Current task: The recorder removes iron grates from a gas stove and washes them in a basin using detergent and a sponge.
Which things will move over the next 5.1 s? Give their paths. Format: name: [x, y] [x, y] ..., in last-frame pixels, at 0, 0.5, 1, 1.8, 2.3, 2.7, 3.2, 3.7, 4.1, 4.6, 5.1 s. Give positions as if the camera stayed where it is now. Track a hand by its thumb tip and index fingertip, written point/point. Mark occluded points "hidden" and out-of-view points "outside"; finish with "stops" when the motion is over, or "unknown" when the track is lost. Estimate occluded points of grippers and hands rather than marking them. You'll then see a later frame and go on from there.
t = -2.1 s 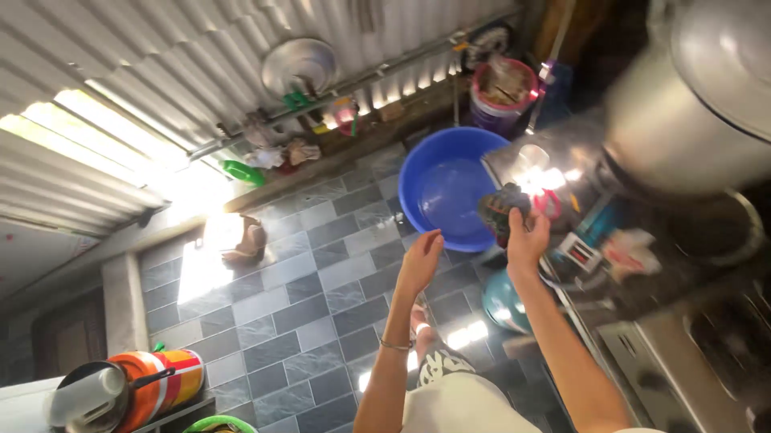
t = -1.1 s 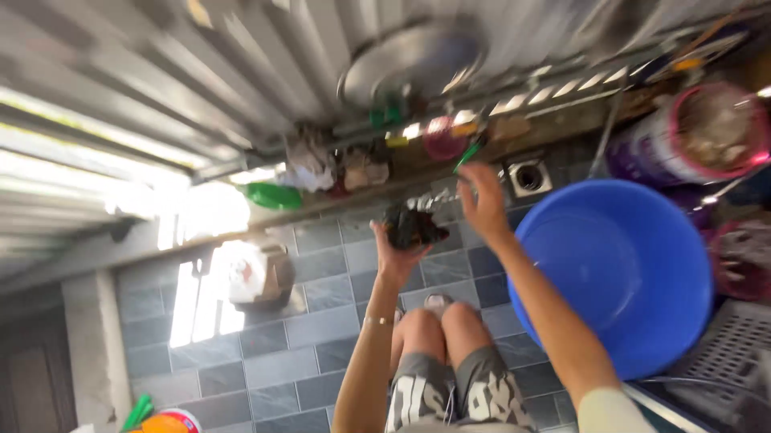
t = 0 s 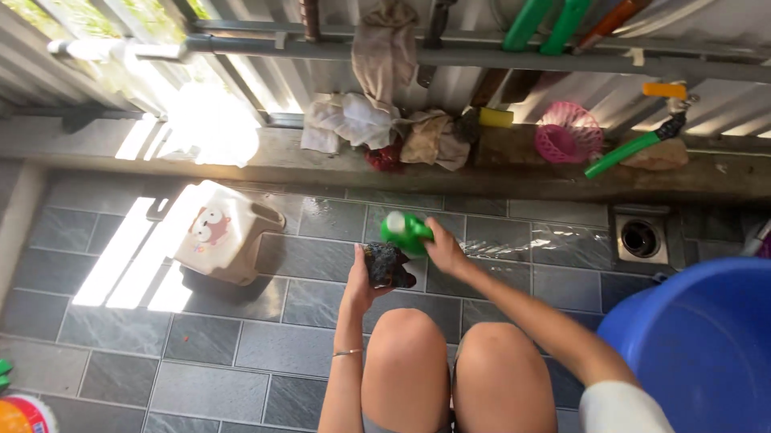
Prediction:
dark patterned cleaning cloth: [387, 265] [397, 264] [398, 256] [387, 244] [418, 255] [423, 256] [420, 254] [421, 248] [487, 216] [539, 187] [543, 187]
green detergent bottle: [408, 233] [409, 236] [425, 245] [438, 241] [493, 232] [502, 232] [462, 240] [444, 228] [458, 213] stops
white bottle cap: [395, 223] hidden hidden [445, 286] stops
orange tap lever: [664, 90] [664, 90] [664, 90] [664, 90] [664, 90] [664, 90] [664, 90] [664, 90] [664, 90] [699, 72] [703, 76]
left hand: [355, 246]/[383, 252] [376, 245]/[397, 253] [380, 240]/[394, 244] [380, 241]/[379, 232] [404, 249]/[418, 244] [402, 245]/[418, 240] [391, 242]/[419, 238] [393, 238]/[414, 226] [467, 200]/[477, 196] [519, 174]/[532, 174] [525, 174]/[532, 175]
right hand: [424, 240]/[426, 226] [399, 242]/[417, 223] [413, 236]/[407, 225] [443, 238]/[454, 234] [445, 259]/[455, 246] [447, 263]/[453, 249] [455, 254]/[468, 236] [449, 232]/[455, 232] [688, 97]/[716, 79] [679, 61]/[690, 83] [711, 113]/[732, 97]

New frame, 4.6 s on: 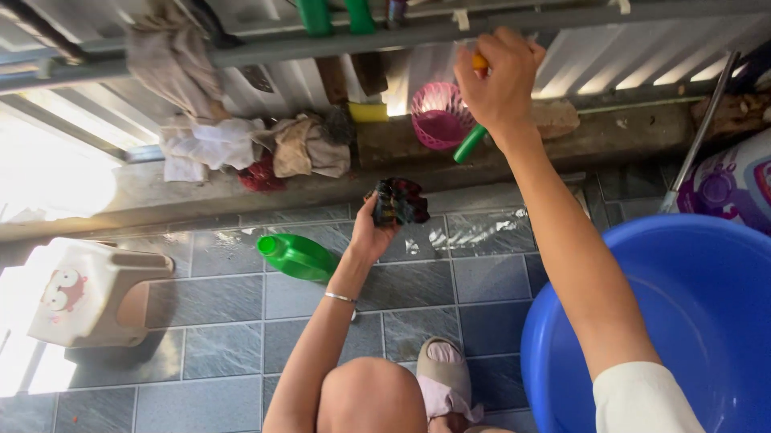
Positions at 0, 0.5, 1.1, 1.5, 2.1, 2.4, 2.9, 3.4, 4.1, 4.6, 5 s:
dark patterned cleaning cloth: [400, 202] [406, 201] [420, 191] [415, 194] [403, 188] [412, 195] [419, 211] [436, 201] [429, 190] [428, 186] [421, 177]
orange tap lever: [479, 61] [451, 70] stops
left hand: [375, 192]/[391, 189] [381, 191]/[392, 189] [425, 193]/[408, 177] [406, 181]/[406, 168] [399, 181]/[422, 186] [402, 173]/[418, 172] [416, 188]/[423, 170] [433, 194]/[430, 174] [434, 187]/[415, 175] [427, 187]/[420, 163] [419, 172]/[417, 160]
right hand: [462, 50]/[483, 73] [490, 112]/[507, 89] [426, 181]/[420, 166] [421, 189]/[417, 180] [416, 197]/[413, 177] [418, 195]/[424, 179] [428, 183]/[417, 182] [448, 173]/[438, 179] [459, 162]/[443, 168] [427, 182]/[427, 170] [421, 170]/[422, 156]

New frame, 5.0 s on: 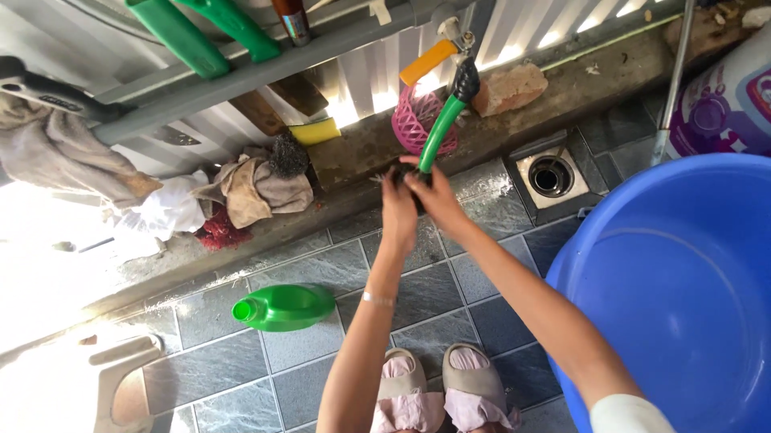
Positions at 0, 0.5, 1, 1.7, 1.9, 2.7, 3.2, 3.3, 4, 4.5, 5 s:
dark patterned cleaning cloth: [408, 183] [424, 202] [419, 206] [421, 201] [409, 207] [416, 209] [398, 210] [402, 208] [432, 199] [401, 213] [404, 203]
left hand: [405, 178]/[399, 164] [408, 183]/[396, 165] [400, 181]/[416, 169] [413, 203]/[410, 177] [391, 179]/[390, 164] [431, 219]/[421, 188] [377, 219]/[386, 206] [385, 216]/[386, 201] [418, 187]/[420, 172] [392, 187]/[368, 187] [384, 196]/[394, 190]
right hand: [407, 176]/[405, 161] [420, 192]/[416, 180] [414, 200]/[410, 183] [429, 176]/[420, 159] [406, 203]/[402, 183] [427, 183]/[406, 177] [408, 172]/[399, 178] [421, 170]/[412, 186] [442, 193]/[432, 198] [423, 186]/[395, 188] [404, 166]/[400, 183]

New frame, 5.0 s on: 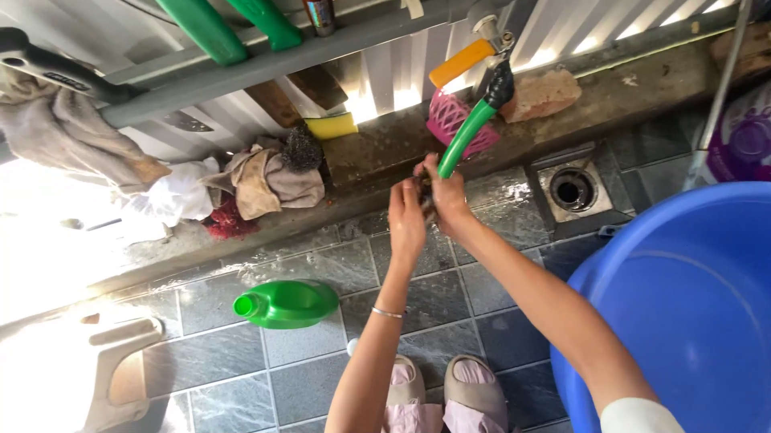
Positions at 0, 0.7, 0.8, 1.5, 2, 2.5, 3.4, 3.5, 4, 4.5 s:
dark patterned cleaning cloth: [425, 194] [446, 202] [444, 197] [432, 199] [431, 196] [424, 222] [446, 184] [436, 193] [426, 183] hidden
orange tap lever: [460, 63] [460, 63] [460, 63] [460, 63] [444, 65] [459, 51] stops
left hand: [407, 185]/[416, 180] [448, 159]/[447, 158] [437, 165]/[444, 162] [407, 171]/[441, 170] [412, 167]/[420, 159] [406, 183]/[395, 167] [437, 177]/[429, 162] [418, 161]/[422, 156] [426, 184]/[416, 170] [424, 179]/[406, 161]
right hand: [427, 157]/[422, 173] [463, 162]/[431, 167] [466, 165]/[434, 171] [473, 152]/[499, 112] [425, 80]/[441, 61] [416, 188]/[410, 176] [448, 172]/[426, 178] [433, 184]/[427, 173] [437, 164]/[417, 177] [429, 182]/[419, 178]

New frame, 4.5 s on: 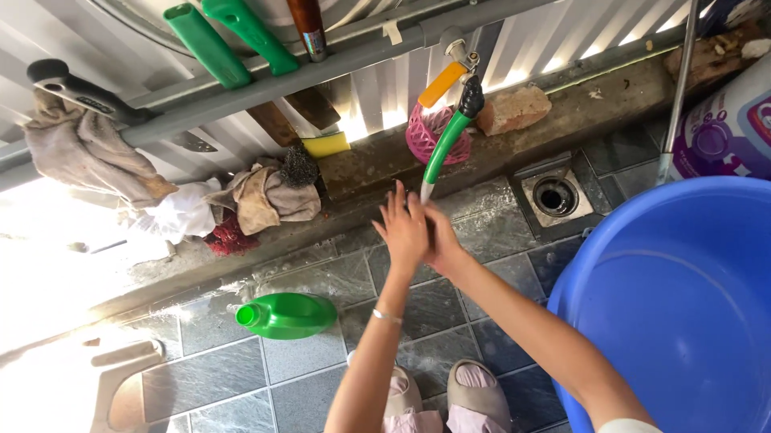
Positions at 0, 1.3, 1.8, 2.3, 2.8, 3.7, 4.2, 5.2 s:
dark patterned cleaning cloth: hidden [416, 220] [390, 218] [419, 208] [409, 219] [403, 219] [409, 224] [409, 215]
left hand: [416, 202]/[398, 184] [403, 188]/[416, 200] [346, 220]/[369, 201] [449, 221]/[436, 193] [395, 190]/[398, 183] [373, 207]/[365, 200] [407, 205]/[407, 204] [371, 225]/[381, 207]
right hand: [421, 204]/[412, 200] [429, 208]/[419, 201] [380, 214]/[380, 188] [448, 177]/[421, 195] [454, 197]/[441, 188] [403, 187]/[400, 189] [432, 210]/[407, 201] [424, 190]/[411, 182]

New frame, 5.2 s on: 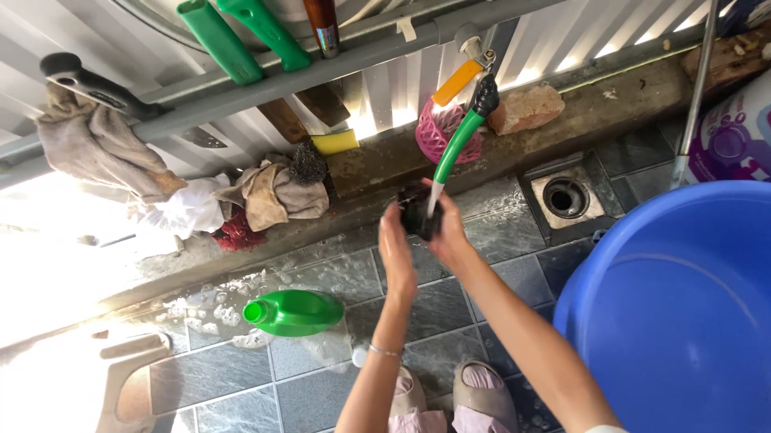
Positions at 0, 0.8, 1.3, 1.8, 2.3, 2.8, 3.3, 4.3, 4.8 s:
dark patterned cleaning cloth: [420, 213] [436, 230] [411, 228] [454, 245] [477, 235] [509, 208] outside hidden hidden
orange tap lever: [457, 82] [457, 82] [414, 80] [433, 45] [433, 45] [433, 45] [433, 45] [433, 45] hidden
left hand: [382, 223]/[391, 205] [422, 205]/[446, 203] [396, 209]/[410, 208] [442, 211]/[457, 225] [474, 198]/[487, 213] [536, 160]/[495, 146] [539, 164]/[499, 166] unknown
right hand: [437, 188]/[423, 179] [442, 201]/[438, 204] [388, 112]/[419, 36] [458, 236]/[477, 206] [493, 210]/[485, 192] [519, 190]/[505, 197] [521, 182]/[505, 184] unknown

